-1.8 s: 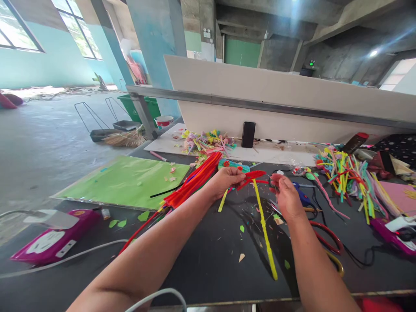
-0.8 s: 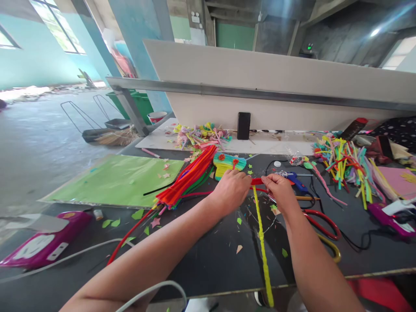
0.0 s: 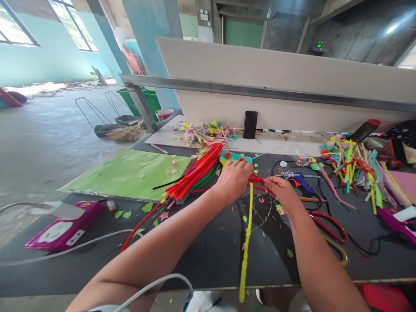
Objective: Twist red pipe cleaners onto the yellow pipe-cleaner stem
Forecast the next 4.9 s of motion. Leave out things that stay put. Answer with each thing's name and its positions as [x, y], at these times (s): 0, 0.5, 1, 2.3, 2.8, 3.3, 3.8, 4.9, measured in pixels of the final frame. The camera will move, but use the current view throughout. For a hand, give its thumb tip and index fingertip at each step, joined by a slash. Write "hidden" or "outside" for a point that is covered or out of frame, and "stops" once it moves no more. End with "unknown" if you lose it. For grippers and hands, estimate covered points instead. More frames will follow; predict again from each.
yellow pipe-cleaner stem with red top and wire loop: [249, 229] [251, 227] [251, 228] [248, 233] [249, 236] [256, 236] [250, 246] [252, 226]
left hand: [249, 174]/[249, 174] [251, 181]/[251, 181] [254, 185]/[255, 182] [248, 188]/[247, 183] [247, 189]/[245, 185] [249, 190]/[244, 189] [254, 197]/[251, 197] [246, 182]/[242, 183]
right hand: [265, 181]/[264, 187] [266, 182]/[267, 185] [266, 183]/[267, 186] [261, 185]/[260, 185] [260, 186]/[259, 187] [265, 182]/[261, 181] [260, 197]/[258, 195] [258, 187]/[252, 184]

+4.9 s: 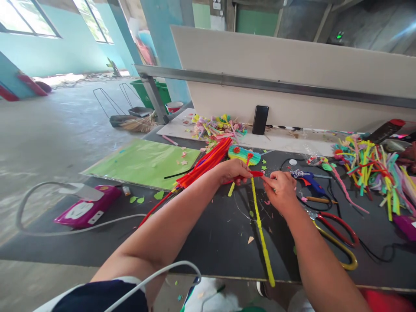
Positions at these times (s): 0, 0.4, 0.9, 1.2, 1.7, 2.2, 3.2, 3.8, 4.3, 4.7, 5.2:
yellow pipe-cleaner stem with red top and wire loop: [259, 221] [259, 227] [257, 229] [263, 228] [263, 229] [263, 235] [257, 229] [261, 231] [261, 231] [261, 230] [260, 225]
left hand: [255, 177]/[251, 178] [256, 180]/[251, 180] [258, 184]/[256, 185] [257, 184]/[258, 185] [259, 185]/[259, 187] [261, 190]/[261, 191] [264, 188]/[266, 189] [269, 186]/[267, 188] [261, 182]/[268, 183] [263, 181]/[263, 182] [259, 179]/[260, 179]
right hand: [266, 183]/[261, 180] [263, 184]/[263, 182] [267, 183]/[265, 183] [269, 181]/[269, 181] [266, 183]/[266, 182] [265, 186]/[263, 188] [269, 184]/[268, 185] [270, 185]/[267, 185] [267, 185]/[266, 187] [267, 185]/[264, 185] [273, 180]/[272, 181]

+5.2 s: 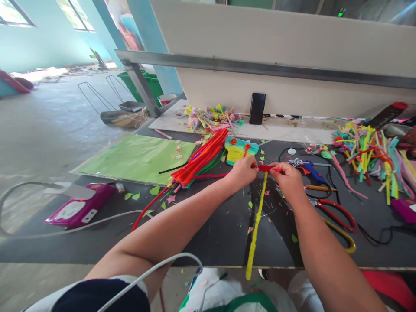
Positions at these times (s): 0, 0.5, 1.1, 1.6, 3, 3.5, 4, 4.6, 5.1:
left hand: [256, 169]/[257, 170] [259, 168]/[259, 164] [266, 169]/[262, 169] [265, 169]/[263, 168] [265, 167]/[261, 169] [264, 170]/[261, 170] [259, 170]/[267, 166] [259, 168]/[265, 165] [261, 169]/[257, 160]
right hand: [271, 170]/[270, 171] [273, 170]/[271, 170] [270, 172]/[271, 175] [270, 171]/[272, 173] [267, 171]/[268, 167] [270, 168]/[268, 165] [272, 171]/[266, 165] [266, 174]/[265, 164] [272, 167]/[271, 164]

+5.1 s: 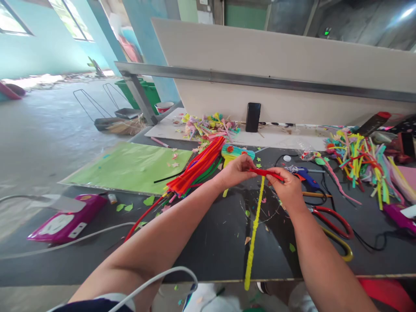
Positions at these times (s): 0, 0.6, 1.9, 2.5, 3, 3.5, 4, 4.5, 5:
yellow pipe-cleaner stem with red top and wire loop: [257, 221] [253, 220] [250, 219] [251, 222] [249, 225] [250, 226] [252, 225] [252, 224] [256, 219]
left hand: [258, 177]/[254, 167] [255, 170]/[249, 169] [256, 171]/[253, 173] [258, 172]/[251, 175] [258, 173]/[253, 175] stops
right hand: [269, 175]/[267, 171] [270, 175]/[269, 173] [276, 174]/[275, 176] [276, 172]/[275, 174] [273, 176]/[273, 175] [272, 180]/[271, 179] [271, 177]/[271, 177] [270, 176]/[271, 177] [280, 167]/[276, 167]

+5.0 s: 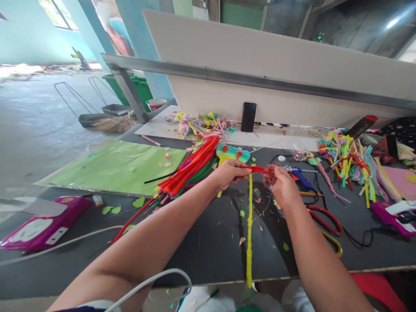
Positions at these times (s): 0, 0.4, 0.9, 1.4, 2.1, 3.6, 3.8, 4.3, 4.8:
yellow pipe-cleaner stem with red top and wire loop: [250, 219] [253, 227] [253, 225] [241, 207] [269, 179] [254, 183] [253, 182] [248, 190] [249, 196]
left hand: [253, 171]/[250, 174] [259, 179]/[256, 181] [255, 171]/[253, 176] [243, 153]/[243, 157] [224, 136]/[244, 141] [238, 143]/[238, 151] [237, 141]/[238, 148] [231, 140]/[234, 146] [237, 155]/[237, 157]
right hand: [275, 167]/[270, 168] [263, 177]/[263, 178] [262, 176]/[264, 179] [261, 174]/[249, 184] [272, 171]/[267, 172] [253, 189]/[250, 184] [256, 186]/[251, 179] [252, 193]/[247, 190] [253, 188]/[246, 193]

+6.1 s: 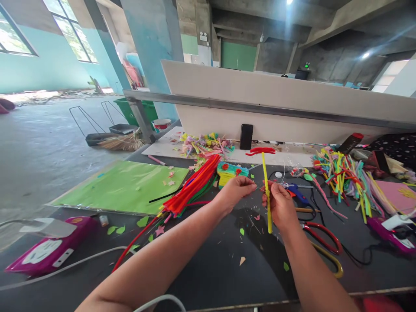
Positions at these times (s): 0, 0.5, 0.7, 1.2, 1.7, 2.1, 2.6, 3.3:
yellow pipe-cleaner stem with red top and wire loop: [267, 189] [263, 192] [265, 192] [252, 194] [245, 222] [245, 226] [242, 232] [252, 237]
left hand: [258, 186]/[254, 187] [258, 190]/[255, 194] [255, 189]/[256, 187] [255, 178]/[257, 187] [256, 198]/[251, 208] [255, 191]/[253, 189] [253, 189]/[256, 189] [251, 191]/[252, 194]
right hand: [272, 185]/[267, 183] [268, 187]/[263, 185] [270, 187]/[265, 185] [259, 193]/[249, 197] [282, 182]/[272, 177] [269, 188]/[266, 182] [266, 189]/[262, 185] [262, 193]/[261, 193]

